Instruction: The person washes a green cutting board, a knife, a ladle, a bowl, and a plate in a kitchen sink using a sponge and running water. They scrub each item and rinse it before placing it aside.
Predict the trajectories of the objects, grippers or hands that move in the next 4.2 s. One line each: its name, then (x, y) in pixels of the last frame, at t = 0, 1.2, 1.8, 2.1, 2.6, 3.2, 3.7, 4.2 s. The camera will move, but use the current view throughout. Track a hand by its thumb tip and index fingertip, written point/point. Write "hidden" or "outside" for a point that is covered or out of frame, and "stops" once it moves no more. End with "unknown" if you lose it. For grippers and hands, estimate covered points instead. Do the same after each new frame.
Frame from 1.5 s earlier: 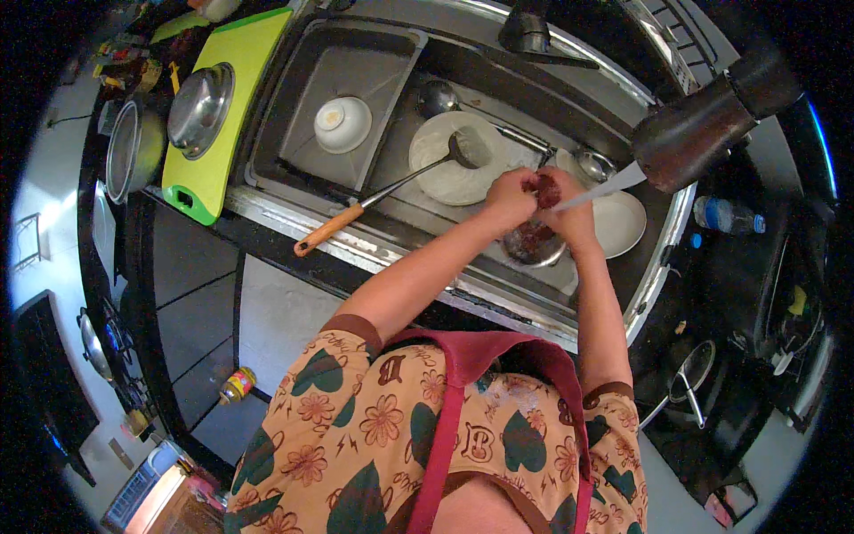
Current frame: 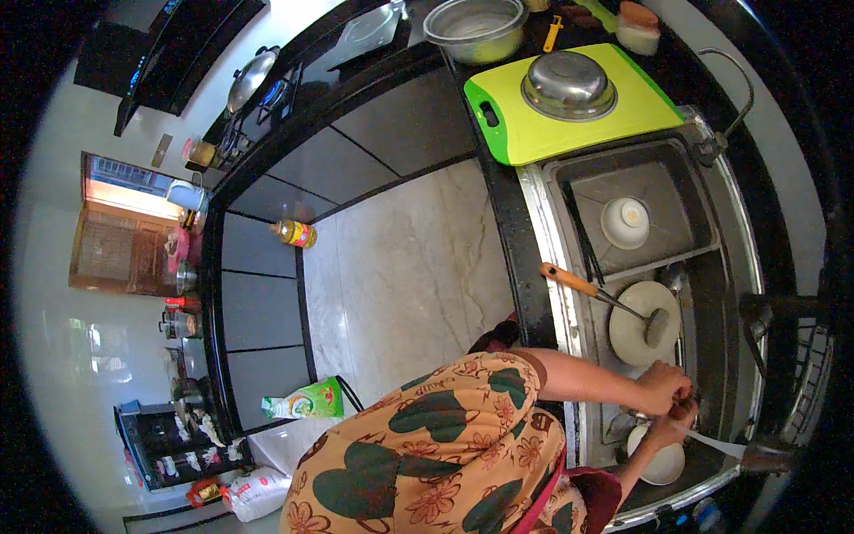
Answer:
small steel bowl: hidden (679, 425) (642, 415) (639, 420) (682, 378) (682, 184) (645, 191) (638, 196)
dark red dishcloth: (685, 400) (654, 410) (662, 434) (658, 422) (627, 414) (605, 416) stops
metal spatula with wooden handle: (607, 298) (607, 298) (607, 298) (607, 298) (607, 298) (607, 298) (607, 298) (636, 313)
left hand: (670, 407)/(679, 396) (659, 421)/(653, 432) (629, 415)/(621, 421) (627, 421)/(618, 422) (656, 376)/(653, 380) (663, 170)/(662, 148) (634, 205)/(655, 203) (615, 310)/(613, 304)
right hand: (671, 398)/(686, 396) (673, 433)/(668, 411) (676, 427)/(682, 416) (684, 421)/(684, 412) (634, 416)/(640, 416) (598, 424)/(605, 415) (588, 425)/(604, 413) (601, 419)/(608, 410)

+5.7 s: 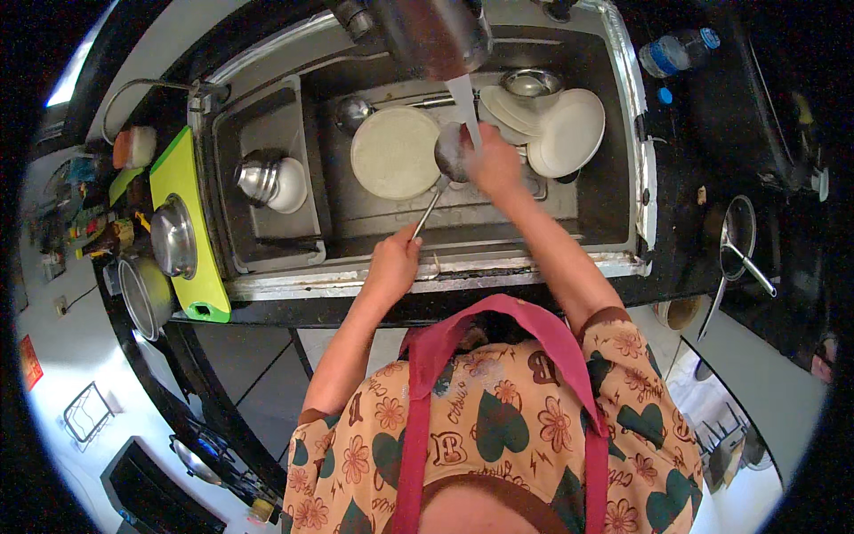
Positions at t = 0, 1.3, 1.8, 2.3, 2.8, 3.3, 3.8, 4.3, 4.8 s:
dark red dishcloth: (470, 142) (455, 153) (447, 153) (462, 140) (451, 142) (449, 131) (415, 188) (480, 155) (435, 157)
metal spatula with wooden handle: (430, 211) (426, 213) (427, 210) (427, 216) (397, 215) (396, 215) (398, 213) (397, 227) (410, 225)
left hand: (417, 238)/(417, 223) (420, 233)/(420, 217) (421, 224)/(422, 219) (422, 238)/(422, 233) (391, 228)/(386, 227) (388, 226)/(388, 220) (405, 214)/(396, 180) (388, 241)/(389, 230) (402, 240)/(413, 237)
right hand: (463, 150)/(473, 135) (457, 135)/(474, 123) (446, 160)/(458, 146) (463, 137)/(475, 125) (463, 153)/(468, 134) (451, 138)/(457, 122) (420, 197)/(419, 175) (488, 127)/(497, 118) (446, 168)/(444, 149)

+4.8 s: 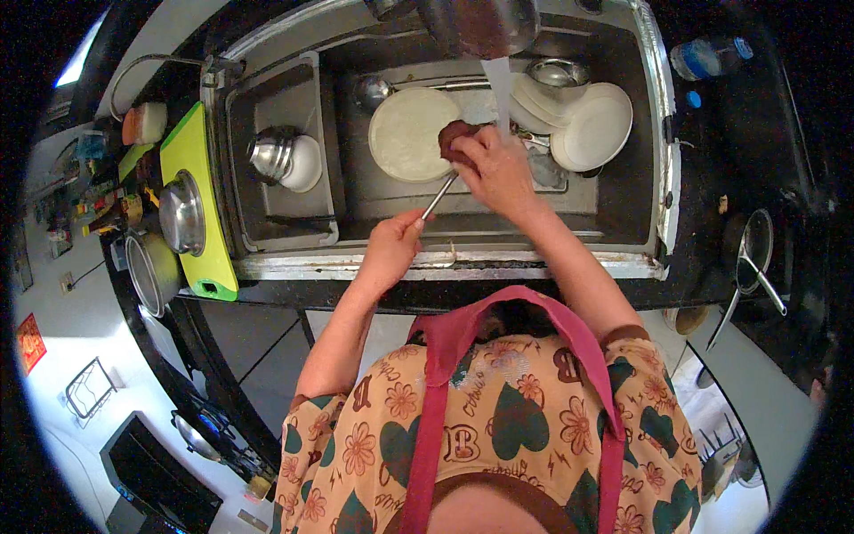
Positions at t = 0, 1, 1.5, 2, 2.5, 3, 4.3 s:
dark red dishcloth: (459, 142) (485, 147) (480, 176) (487, 142) (476, 158) hidden (537, 149)
metal spatula with wooden handle: (430, 210) (476, 185) (475, 191) (464, 205) (434, 249) (310, 223) (307, 198)
large white plate: (416, 133) (416, 133) (416, 133) (416, 133) (416, 133) (416, 133) (447, 173)
left hand: (420, 225)/(432, 222) (474, 192)/(484, 205) (465, 212)/(466, 236) (451, 257)/(439, 263) (416, 302)/(405, 308) (308, 290)/(298, 277) (410, 164)/(403, 167)
right hand: (470, 154)/(470, 134) (495, 116)/(489, 117) (469, 160)/(474, 157) (499, 113)/(501, 118) (480, 156)/(490, 137) (511, 151)/(509, 138) (493, 176)/(488, 172)

